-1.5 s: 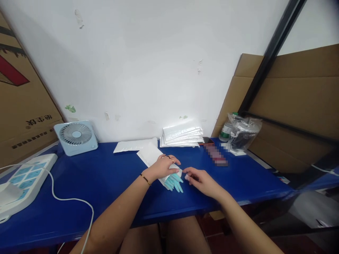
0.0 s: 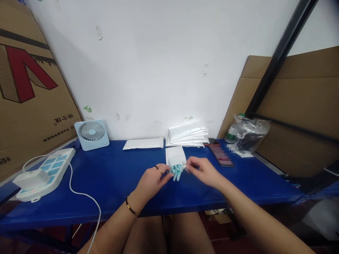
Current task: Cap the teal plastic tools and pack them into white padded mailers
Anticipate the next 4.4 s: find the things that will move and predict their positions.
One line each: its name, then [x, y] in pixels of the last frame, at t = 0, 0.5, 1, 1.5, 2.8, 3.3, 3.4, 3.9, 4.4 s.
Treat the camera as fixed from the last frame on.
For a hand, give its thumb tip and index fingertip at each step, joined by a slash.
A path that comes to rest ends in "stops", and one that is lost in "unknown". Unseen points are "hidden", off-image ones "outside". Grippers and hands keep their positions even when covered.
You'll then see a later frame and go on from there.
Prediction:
white padded mailer: [176, 157] [175, 142] [166, 140] [164, 186] [132, 126] [136, 137] stops
bunch of teal plastic tools: [177, 171] [175, 130] hidden hidden hidden hidden hidden hidden hidden
white padded mailer: [187, 129] [187, 129] [187, 129] [187, 129] [187, 129] [187, 129] [186, 129] [175, 121] [165, 147]
left hand: [171, 174]/[171, 170] [167, 135]/[166, 136] [162, 121]/[161, 123] [153, 206]/[152, 213] [142, 193]/[141, 186] unknown
right hand: [187, 165]/[187, 170] [188, 133]/[190, 136] [185, 121]/[185, 122] [187, 203]/[184, 205] [157, 125]/[157, 129] [192, 121]/[200, 118] [199, 122]/[205, 124] [192, 114]/[195, 115] [182, 156]/[177, 154]

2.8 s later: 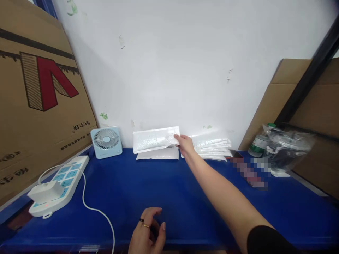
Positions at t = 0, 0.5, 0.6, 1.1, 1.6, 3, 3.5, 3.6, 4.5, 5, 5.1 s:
white padded mailer: [156, 139] [161, 152] stops
white padded mailer: [208, 140] [208, 140] [205, 139] [201, 132] [189, 163] [191, 146] [184, 149] [178, 151] [184, 149] [163, 135] [159, 130]
right hand: [175, 135]/[174, 138] [212, 131]/[222, 128] [220, 132]/[227, 134] [221, 125]/[224, 127] [205, 173]/[200, 170] [204, 164]/[205, 169] [207, 167]/[204, 165] [208, 167]/[204, 165] [213, 167]/[207, 162] [211, 167]/[206, 163] [213, 165]/[210, 160]

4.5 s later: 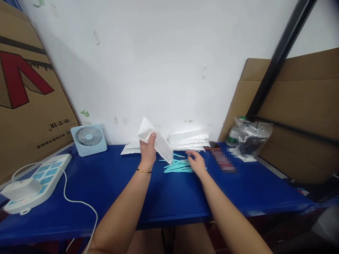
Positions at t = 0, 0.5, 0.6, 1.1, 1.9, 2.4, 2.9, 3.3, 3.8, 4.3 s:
white padded mailer: [156, 140] [134, 128] [129, 124] [116, 171] stops
pile of teal plastic tools: [178, 166] [178, 166] [178, 166] [174, 165] [172, 175] stops
left hand: [156, 134]/[151, 129] [133, 122]/[125, 114] [135, 122]/[124, 111] [156, 168]/[152, 149] [165, 168]/[163, 169] [164, 162]/[163, 164] [166, 167]/[164, 168] [164, 163]/[163, 163] [168, 167]/[166, 167] [170, 170]/[168, 169]
right hand: [190, 157]/[186, 153] [189, 157]/[185, 154] [190, 156]/[189, 151] [178, 176]/[176, 153] [179, 158]/[177, 157] [183, 158]/[183, 160] [179, 167]/[180, 166] [186, 161]/[188, 161] [179, 165]/[180, 167] [181, 172]/[182, 170]

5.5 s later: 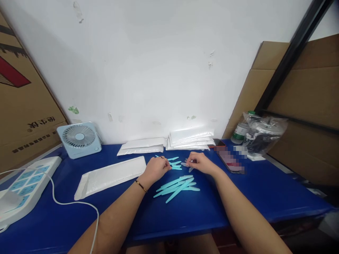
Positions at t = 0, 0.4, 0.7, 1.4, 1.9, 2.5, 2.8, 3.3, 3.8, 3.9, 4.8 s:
left hand: [171, 167]/[168, 170] [171, 168]/[171, 160] [170, 169]/[169, 161] [168, 170]/[165, 169] [170, 174]/[168, 176] [163, 169]/[161, 167] [175, 186]/[172, 184] [174, 182]/[171, 182] [174, 177]/[171, 172] [182, 194]/[177, 185] [167, 169]/[166, 167]
right hand: [185, 164]/[187, 166] [190, 173]/[185, 162] [188, 167]/[186, 163] [189, 164]/[191, 164] [187, 174]/[186, 171] [191, 160]/[191, 161] [189, 161]/[189, 162] [183, 178]/[183, 174] [191, 159]/[191, 160] stops

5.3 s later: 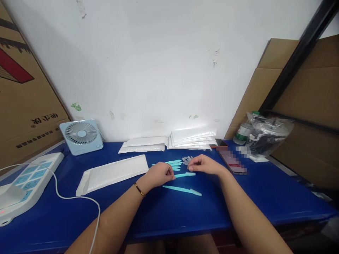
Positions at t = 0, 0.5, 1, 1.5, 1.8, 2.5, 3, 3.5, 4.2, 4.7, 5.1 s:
teal plastic tool: [183, 190] [183, 190] [177, 167] [171, 153] [173, 157] [174, 162] [177, 184] stops
teal plastic tool: hidden hidden hidden hidden hidden hidden hidden [172, 162] [175, 173] [175, 178] [175, 178]
clear plastic cap: hidden hidden [187, 167] [190, 155] [189, 154] [182, 161] [188, 188] stops
left hand: [175, 178]/[172, 179] [176, 182]/[173, 176] [170, 170]/[168, 171] [166, 156]/[169, 161] [167, 158]/[167, 163] [172, 165]/[173, 167] [174, 178]/[173, 178] [167, 168]/[166, 169] [173, 174]/[171, 175] [168, 170]/[169, 169] [168, 171]/[168, 172]
right hand: [189, 170]/[188, 170] [192, 159]/[191, 156] [187, 169]/[185, 169] [191, 155]/[188, 154] [191, 152]/[188, 154] [183, 162]/[183, 165] [192, 168]/[192, 167] [188, 161]/[188, 163] [185, 174]/[184, 173] [189, 165]/[187, 165] [188, 168]/[187, 167]

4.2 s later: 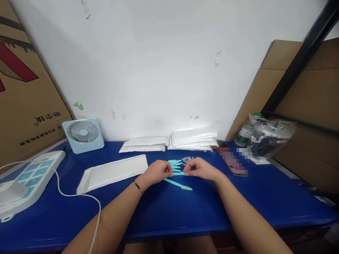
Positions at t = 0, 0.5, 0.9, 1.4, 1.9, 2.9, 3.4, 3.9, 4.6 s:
teal plastic tool: hidden hidden [174, 168] [174, 158] [173, 160] [175, 181] stops
left hand: [173, 174]/[171, 176] [169, 170]/[170, 169] [169, 171]/[168, 173] [170, 159]/[171, 161] [170, 161]/[171, 161] [169, 171]/[167, 173] [168, 165]/[167, 166] [165, 162]/[165, 163] [163, 162]/[163, 164]
right hand: [186, 174]/[184, 174] [190, 165]/[187, 165] [188, 168]/[188, 168] [188, 160]/[187, 159] [187, 159]/[185, 157] [190, 164]/[189, 165] [185, 161]/[187, 162] [184, 163]/[185, 163] [181, 157]/[183, 157]

